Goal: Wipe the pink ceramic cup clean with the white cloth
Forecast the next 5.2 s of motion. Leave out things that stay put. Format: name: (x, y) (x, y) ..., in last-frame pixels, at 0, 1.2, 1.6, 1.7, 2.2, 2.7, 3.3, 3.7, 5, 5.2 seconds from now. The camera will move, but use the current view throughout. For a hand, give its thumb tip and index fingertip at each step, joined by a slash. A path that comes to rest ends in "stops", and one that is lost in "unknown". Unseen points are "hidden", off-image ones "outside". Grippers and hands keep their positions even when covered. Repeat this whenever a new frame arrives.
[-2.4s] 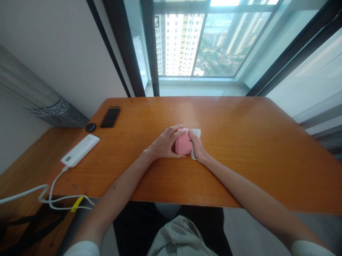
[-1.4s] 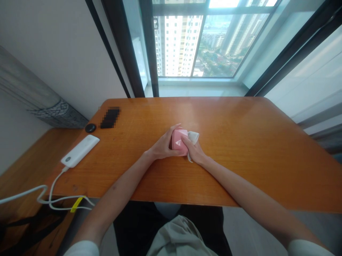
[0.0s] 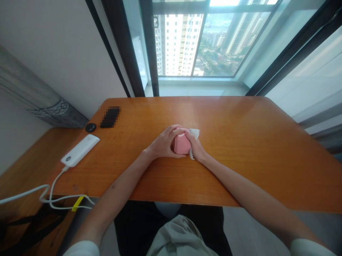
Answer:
left hand: (185, 157)/(185, 130) (186, 152)/(182, 125) (187, 148)/(182, 126) (186, 153)/(181, 124) (184, 151)/(181, 125) (186, 150)/(182, 128) (183, 144)/(182, 128) (185, 152)/(181, 128) (186, 159)/(185, 128) (186, 149)/(182, 129)

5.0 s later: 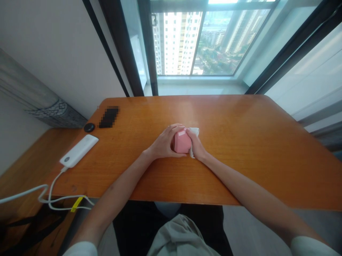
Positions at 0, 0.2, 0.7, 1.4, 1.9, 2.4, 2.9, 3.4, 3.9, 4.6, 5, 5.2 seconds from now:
left hand: (186, 158)/(184, 127) (185, 148)/(182, 128) (186, 152)/(181, 128) (184, 149)/(182, 129) (186, 159)/(182, 124) (192, 153)/(208, 137) (181, 160)/(181, 128) (180, 158)/(182, 132) (181, 159)/(180, 130) (181, 158)/(182, 132) (181, 154)/(177, 131) (181, 164)/(178, 129)
right hand: (187, 128)/(180, 134) (183, 131)/(178, 135) (185, 130)/(180, 135) (180, 135)/(178, 137) (185, 130)/(181, 133) (183, 134)/(179, 132) (183, 132)/(177, 134) (182, 133)/(177, 135) (182, 134)/(177, 136) (182, 132)/(176, 133) (177, 141)/(175, 141) (177, 141)/(176, 142)

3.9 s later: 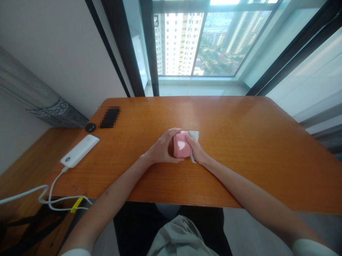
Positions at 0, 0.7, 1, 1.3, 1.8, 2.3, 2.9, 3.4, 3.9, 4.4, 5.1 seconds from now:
white cloth: (194, 139) (193, 138) (191, 141) (192, 141) (191, 142) (192, 141) (191, 143) (190, 145) (192, 142) stops
left hand: (182, 160)/(181, 131) (182, 159)/(183, 133) (182, 155)/(178, 132) (181, 165)/(179, 130) (183, 158)/(180, 132) (181, 161)/(182, 134) (181, 164)/(176, 128) (182, 160)/(179, 131) (183, 163)/(182, 134) (181, 168)/(178, 130) (182, 166)/(178, 129)
right hand: (183, 135)/(178, 137) (183, 134)/(177, 134) (178, 142)/(176, 142) (179, 142)/(177, 143) (178, 144)/(177, 143) (179, 140)/(176, 140) (178, 145)/(178, 146) (177, 149)/(179, 149) (180, 144)/(177, 142) (178, 145)/(179, 148) (180, 142)/(176, 141)

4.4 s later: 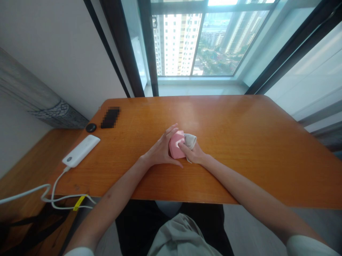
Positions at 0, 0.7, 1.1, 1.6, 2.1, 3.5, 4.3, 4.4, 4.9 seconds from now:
left hand: (181, 166)/(177, 129) (181, 165)/(178, 128) (181, 156)/(178, 132) (182, 160)/(178, 129) (181, 163)/(177, 128) (180, 163)/(178, 130) (180, 162)/(180, 132) (181, 162)/(180, 132) (179, 165)/(179, 131)
right hand: (178, 143)/(179, 147) (179, 140)/(176, 140) (174, 149)/(182, 150) (179, 141)/(177, 142) (182, 137)/(179, 140) (178, 141)/(177, 142) (178, 142)/(178, 144) (180, 141)/(178, 141) (177, 144)/(176, 141)

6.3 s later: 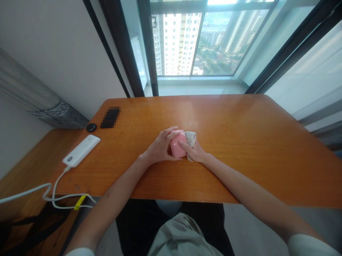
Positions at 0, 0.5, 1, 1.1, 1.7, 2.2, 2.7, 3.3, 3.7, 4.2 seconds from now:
pink ceramic cup: (178, 144) (177, 143) (176, 143) (176, 143) (175, 144) (176, 144) (167, 143) (168, 140) (165, 136) (167, 140)
white cloth: (191, 140) (190, 141) (189, 142) (189, 142) (189, 143) (189, 143) (182, 153) (204, 124) (178, 140) (185, 140)
left hand: (181, 161)/(181, 132) (180, 162)/(177, 129) (181, 155)/(178, 131) (180, 159)/(175, 127) (179, 155)/(177, 130) (182, 160)/(179, 131) (164, 137)/(177, 135) (159, 128)/(174, 135) (163, 133)/(170, 127) (172, 154)/(169, 128)
right hand: (178, 142)/(177, 142) (177, 145)/(181, 148) (175, 149)/(179, 149) (176, 146)/(178, 148) (175, 148)/(183, 152) (176, 148)/(178, 147) (170, 164)/(169, 154) (191, 133)/(190, 124) (174, 145)/(170, 148) (180, 140)/(175, 135)

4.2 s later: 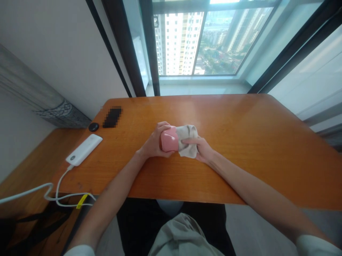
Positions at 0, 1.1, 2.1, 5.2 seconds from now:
pink ceramic cup: (169, 139) (177, 135) (175, 142) (176, 147)
white cloth: (187, 140) (194, 136) (236, 102) (183, 137)
left hand: (174, 154)/(171, 128) (183, 160)/(170, 125) (167, 130)/(184, 136) (183, 146)/(184, 139)
right hand: (182, 140)/(177, 134) (185, 129)/(183, 127) (229, 108)/(227, 98) (178, 144)/(175, 128)

